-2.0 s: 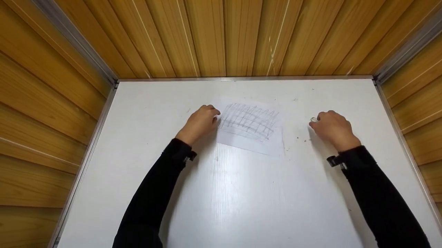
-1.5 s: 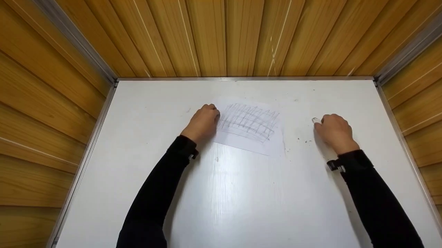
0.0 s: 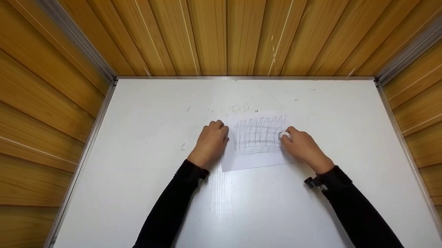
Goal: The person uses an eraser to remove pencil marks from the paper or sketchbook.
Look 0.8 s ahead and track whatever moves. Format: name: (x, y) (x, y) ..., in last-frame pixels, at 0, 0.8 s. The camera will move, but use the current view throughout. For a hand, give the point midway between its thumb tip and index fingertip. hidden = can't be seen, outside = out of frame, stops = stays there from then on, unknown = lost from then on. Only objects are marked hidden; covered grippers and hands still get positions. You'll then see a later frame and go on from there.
small white eraser: (285, 135) (237, 125)
right hand: (287, 138) (242, 128)

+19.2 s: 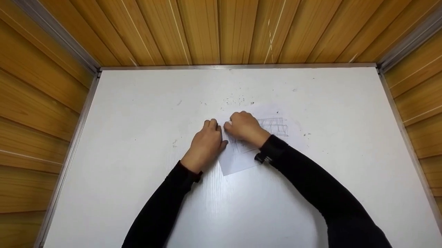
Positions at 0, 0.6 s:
small white eraser: (230, 123) (287, 113)
right hand: (235, 128) (289, 120)

